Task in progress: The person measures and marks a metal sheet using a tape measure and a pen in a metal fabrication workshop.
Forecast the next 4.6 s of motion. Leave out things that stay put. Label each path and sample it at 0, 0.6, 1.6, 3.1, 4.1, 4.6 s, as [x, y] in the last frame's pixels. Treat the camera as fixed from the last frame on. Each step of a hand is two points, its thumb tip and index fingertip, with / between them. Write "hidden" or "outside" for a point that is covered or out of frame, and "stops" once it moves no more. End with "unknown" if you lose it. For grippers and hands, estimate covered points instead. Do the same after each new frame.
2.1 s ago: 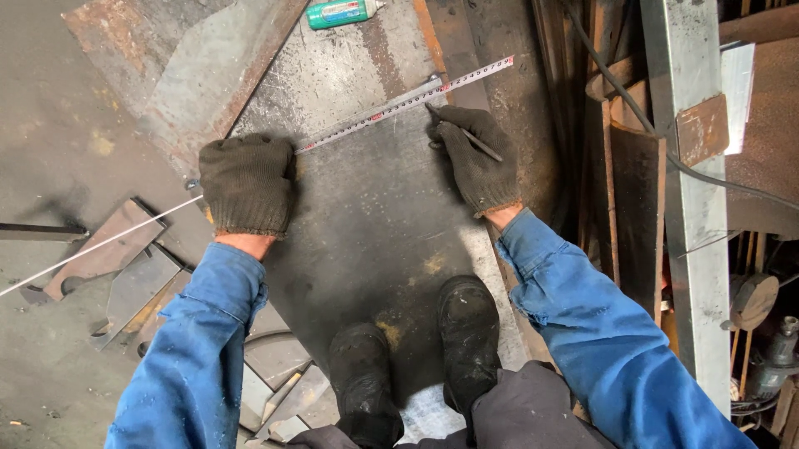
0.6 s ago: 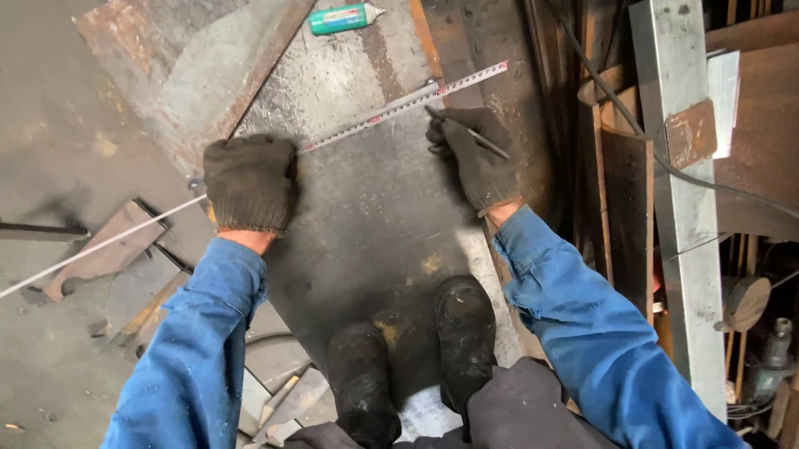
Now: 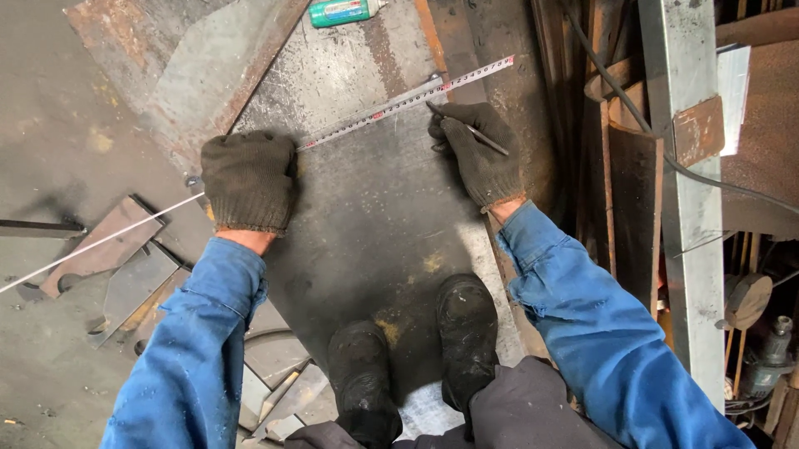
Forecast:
white measuring tape strip: [303, 147] [303, 148] [303, 151] [306, 141] [223, 265] [240, 247]
thin metal scribing pen: [469, 130] [468, 130] [467, 123] [443, 96] [477, 243] [538, 217]
tapered steel plate piece: [231, 60] [231, 60] [231, 60] [231, 60] [255, 61] [354, 152]
left hand: [288, 164]/[282, 157] [285, 165]/[282, 160] [283, 165]/[282, 158] [280, 156]/[279, 154] [238, 123]/[197, 122] [306, 197]/[275, 189]
right hand: [448, 123]/[443, 112] [445, 124]/[440, 111] [444, 115]/[440, 113] [431, 93]/[421, 80] [456, 244]/[450, 221] [517, 196]/[518, 176]

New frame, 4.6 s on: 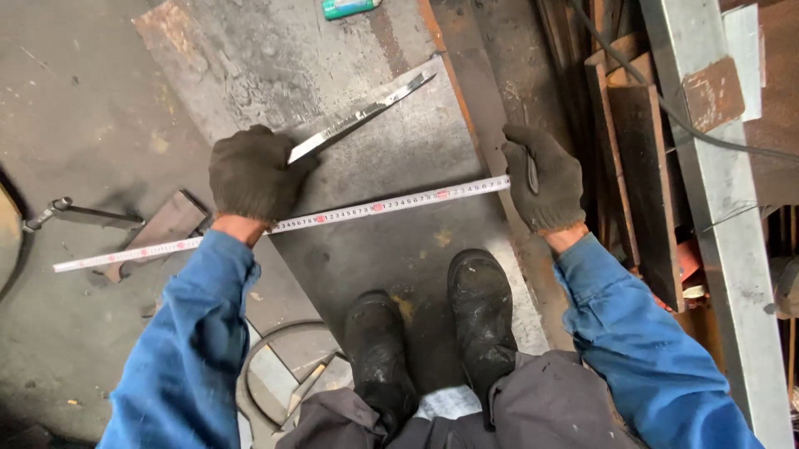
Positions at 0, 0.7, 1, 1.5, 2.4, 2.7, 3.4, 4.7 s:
thin metal scribing pen: [532, 168] [448, 71] [438, 84] [455, 86] [479, 113] [469, 109] [463, 106] [478, 118]
tapered steel plate piece: [360, 118] [333, 126] [334, 123] [328, 130] [328, 132] [327, 133] [338, 124] [328, 124]
left hand: [318, 159]/[292, 154] [245, 202]/[233, 172] [254, 201]/[223, 163] [256, 178]/[251, 170] [262, 177]/[253, 164] [262, 170]/[252, 161] [262, 171]/[253, 162] [240, 204]/[214, 173]
right hand: [510, 148]/[511, 131] [430, 84]/[425, 60] [421, 96]/[418, 67] [442, 79]/[434, 59] [461, 104]/[466, 81] [447, 111]/[456, 79] [436, 108]/[443, 77] [453, 127]/[452, 100]

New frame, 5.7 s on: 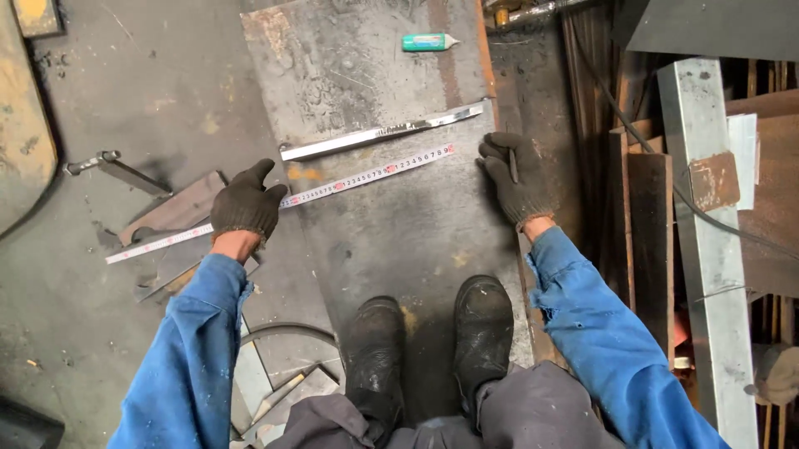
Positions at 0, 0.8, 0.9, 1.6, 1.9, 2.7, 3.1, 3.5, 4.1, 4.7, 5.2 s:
thin metal scribing pen: [513, 162] [513, 161] [513, 161] [514, 162] [515, 163] [515, 165] [514, 166] [515, 164] [504, 137] stops
left hand: [283, 190]/[269, 162] [280, 186]/[273, 164] [281, 187]/[275, 165] [273, 192]/[268, 170] [273, 193]/[269, 172] [273, 196]/[269, 174] [275, 196]/[270, 175] [292, 185]/[267, 141] [299, 158]/[295, 138] [300, 156]/[300, 146] [301, 155]/[300, 147]
right hand: [491, 162]/[495, 142] [490, 162]/[493, 141] [491, 161]/[494, 141] [490, 162]/[494, 142] [491, 162]/[495, 144] [491, 163]/[495, 144] [491, 163]/[494, 145] [491, 162]/[496, 141] [479, 144]/[486, 116] [480, 151]/[486, 120] [477, 150]/[484, 119]

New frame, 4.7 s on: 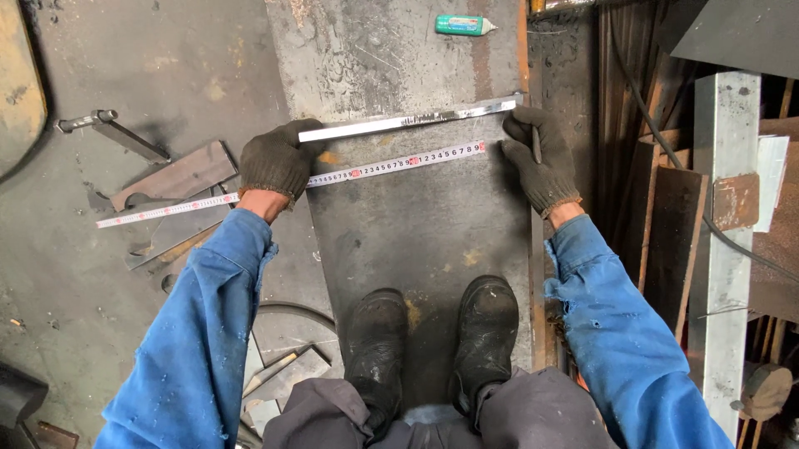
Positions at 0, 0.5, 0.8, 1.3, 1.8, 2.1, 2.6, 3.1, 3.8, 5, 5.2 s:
thin metal scribing pen: [536, 142] [536, 142] [536, 143] [534, 142] [534, 142] [535, 142] [523, 147] [528, 152] [539, 179] stops
tapered steel plate piece: [407, 122] [408, 121] [408, 122] [408, 120] [409, 119] [410, 119] [400, 121] [395, 123] [381, 124] [393, 123] [392, 123]
left hand: [319, 138]/[318, 127] [320, 137]/[318, 127] [320, 135]/[319, 127] [315, 139]/[311, 122] [283, 143]/[284, 116] [316, 143]/[315, 122] [296, 144]/[297, 124] [303, 148]/[298, 121] [304, 143]/[302, 132] [319, 141]/[311, 128] [317, 142]/[308, 129]
right hand: [507, 149]/[518, 117] [505, 148]/[517, 116] [505, 149]/[517, 117] [504, 149]/[517, 117] [503, 149]/[516, 118] [504, 149]/[517, 118] [494, 153]/[505, 121] [503, 156]/[514, 129] [516, 176]/[530, 152] stops

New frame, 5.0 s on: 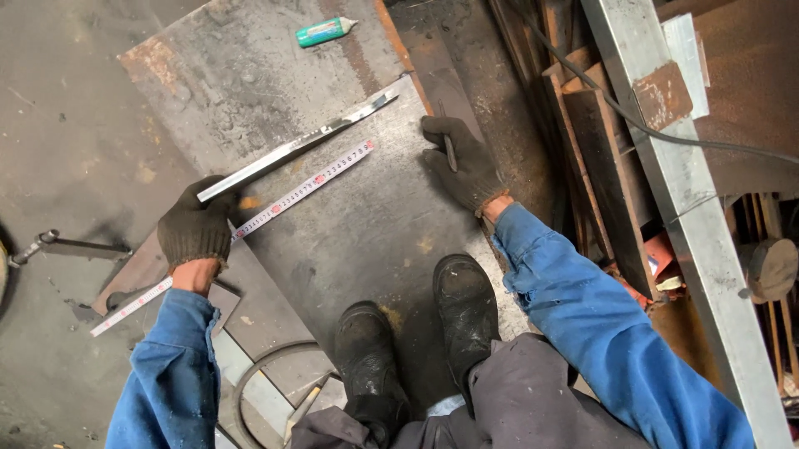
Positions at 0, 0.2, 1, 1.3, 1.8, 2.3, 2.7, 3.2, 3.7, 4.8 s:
thin metal scribing pen: [449, 150] [449, 151] [432, 122] [435, 121] [437, 119] [439, 117] [437, 118] [439, 117] [437, 118] [428, 111]
left hand: [228, 192]/[218, 182] [229, 193]/[217, 183] [232, 195]/[220, 185] [233, 196]/[221, 186] [209, 280]/[214, 274] [230, 196]/[220, 186] [238, 190]/[224, 182] [234, 190]/[222, 179] [234, 189]/[223, 180] [239, 194]/[210, 170]
right hand: [426, 156]/[429, 126] [428, 156]/[431, 125] [417, 137]/[410, 99] [416, 137]/[411, 99] [417, 137]/[413, 99] [417, 137]/[415, 97] [415, 136]/[413, 96] [415, 137]/[410, 94] [413, 139]/[409, 93] [418, 103]/[418, 79]

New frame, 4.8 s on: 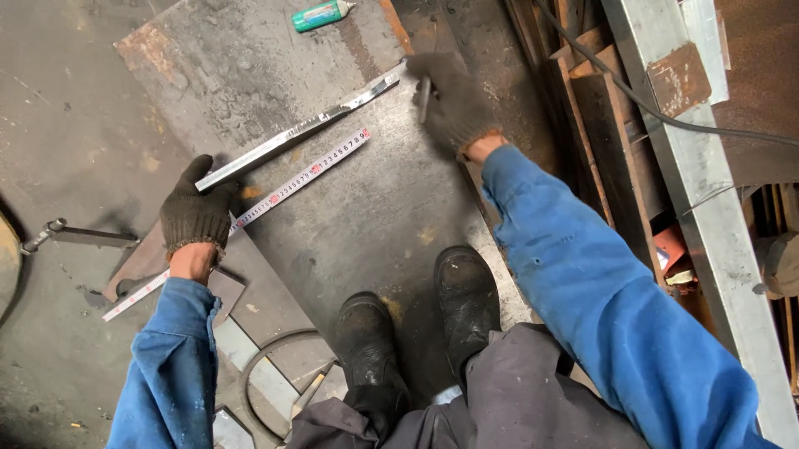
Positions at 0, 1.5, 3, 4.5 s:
thin metal scribing pen: [423, 97] [408, 104] [440, 139] [439, 136]
left hand: [233, 183]/[203, 159] [236, 184]/[223, 175] [212, 238]/[214, 213] [219, 237]/[221, 216]
right hand: [413, 89]/[412, 64] [402, 94]/[392, 85] [426, 151]/[424, 132] [427, 152]/[423, 131]

